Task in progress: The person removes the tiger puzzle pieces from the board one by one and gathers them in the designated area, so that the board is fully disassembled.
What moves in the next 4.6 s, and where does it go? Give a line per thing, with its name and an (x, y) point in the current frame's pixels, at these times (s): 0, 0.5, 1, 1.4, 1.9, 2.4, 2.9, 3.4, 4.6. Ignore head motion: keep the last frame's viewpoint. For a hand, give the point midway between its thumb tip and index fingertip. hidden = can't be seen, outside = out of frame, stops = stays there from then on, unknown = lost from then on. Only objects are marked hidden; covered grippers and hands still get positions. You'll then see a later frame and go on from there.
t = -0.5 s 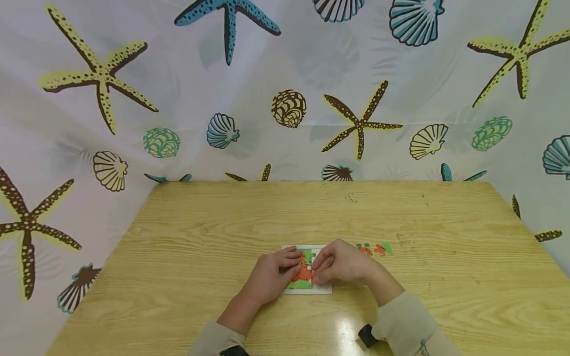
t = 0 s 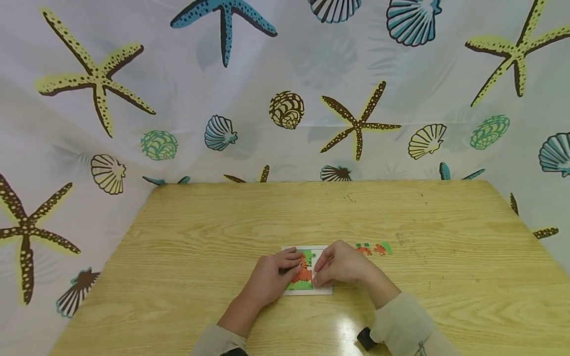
green and orange puzzle edge piece with tiger feet: (304, 285) (305, 284) (306, 282) (312, 267) (316, 256) (321, 254) (327, 253) (332, 250) (342, 267)
right hand: (298, 267) (298, 267) (296, 263) (301, 252) (306, 244) (310, 242) (314, 240) (318, 239) (328, 255)

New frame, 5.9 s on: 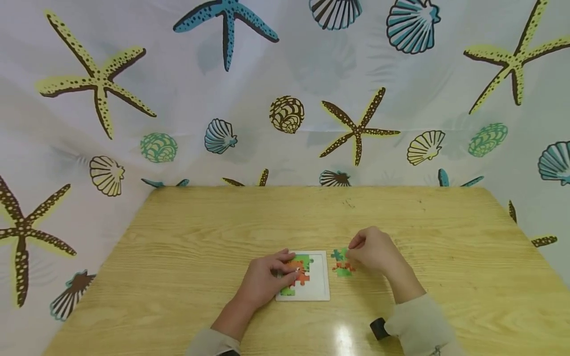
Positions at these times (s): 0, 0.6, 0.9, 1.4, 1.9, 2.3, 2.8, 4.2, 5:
mostly green puzzle edge piece: (302, 259) (302, 259) (302, 259) (302, 259) (302, 259) (302, 258) (305, 259) (327, 264) (336, 265)
right hand: (327, 246) (312, 243) (302, 244) (297, 252) (296, 253) (293, 250) (295, 252) (312, 254) (321, 254)

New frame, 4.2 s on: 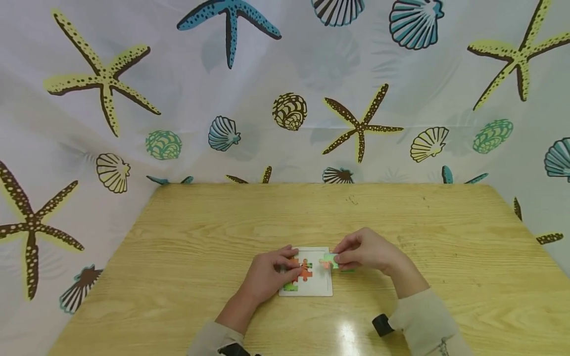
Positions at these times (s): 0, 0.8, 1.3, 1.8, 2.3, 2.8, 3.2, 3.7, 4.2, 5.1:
mostly green puzzle edge piece: (330, 260) (338, 261) (345, 259) (354, 258) (363, 261) (368, 263) (370, 264) (371, 265) stops
right hand: (315, 250) (324, 250) (328, 249) (335, 248) (344, 250) (348, 254) (351, 255) (353, 255) (354, 256) (348, 248)

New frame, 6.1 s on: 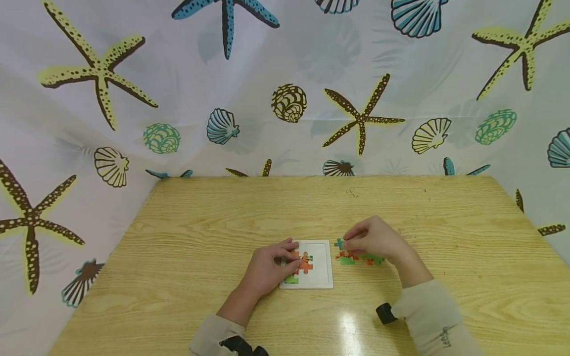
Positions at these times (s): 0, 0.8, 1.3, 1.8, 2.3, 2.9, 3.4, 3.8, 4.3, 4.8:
orange puzzle center piece: (306, 263) (306, 263) (306, 263) (305, 263) (304, 263) (316, 257) (320, 253) (327, 249) (337, 248) (346, 248)
right hand: (322, 236) (299, 245) (294, 246) (294, 247) (292, 246) (300, 239) (308, 241) (312, 238) (323, 238) (329, 238)

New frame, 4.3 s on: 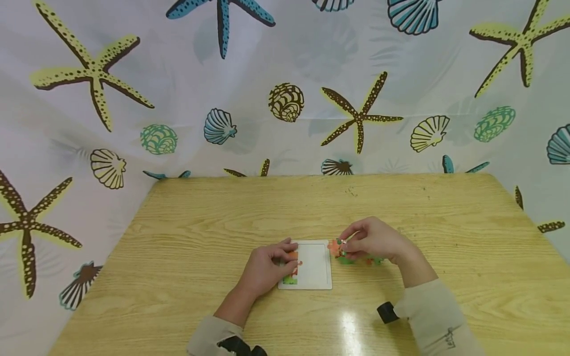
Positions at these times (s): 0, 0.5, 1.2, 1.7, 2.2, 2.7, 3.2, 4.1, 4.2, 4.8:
orange puzzle center piece: (337, 247) (345, 247) (357, 246) (367, 245) (378, 246) (386, 248) (395, 254) stops
right hand: (322, 238) (328, 237) (338, 236) (348, 237) (356, 237) (365, 238) (374, 243) (374, 246) (374, 245) (344, 232)

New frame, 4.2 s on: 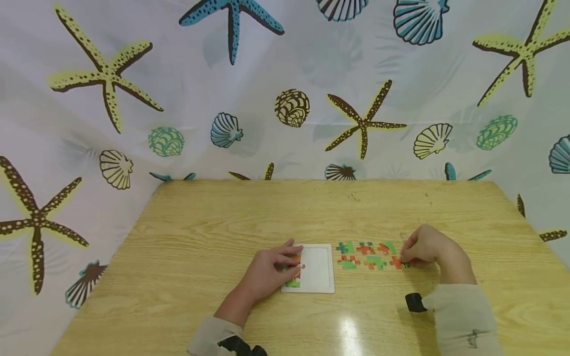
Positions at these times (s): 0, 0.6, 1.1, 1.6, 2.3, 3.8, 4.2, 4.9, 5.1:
green and orange puzzle corner piece: (296, 257) (296, 257) (296, 257) (296, 257) (296, 257) (297, 254) (305, 257) stops
left hand: (285, 257) (277, 256) (277, 256) (277, 259) stops
right hand: (376, 250) (347, 236) (307, 238) (289, 244) (285, 239) (282, 240) (285, 241) (291, 241) (292, 242)

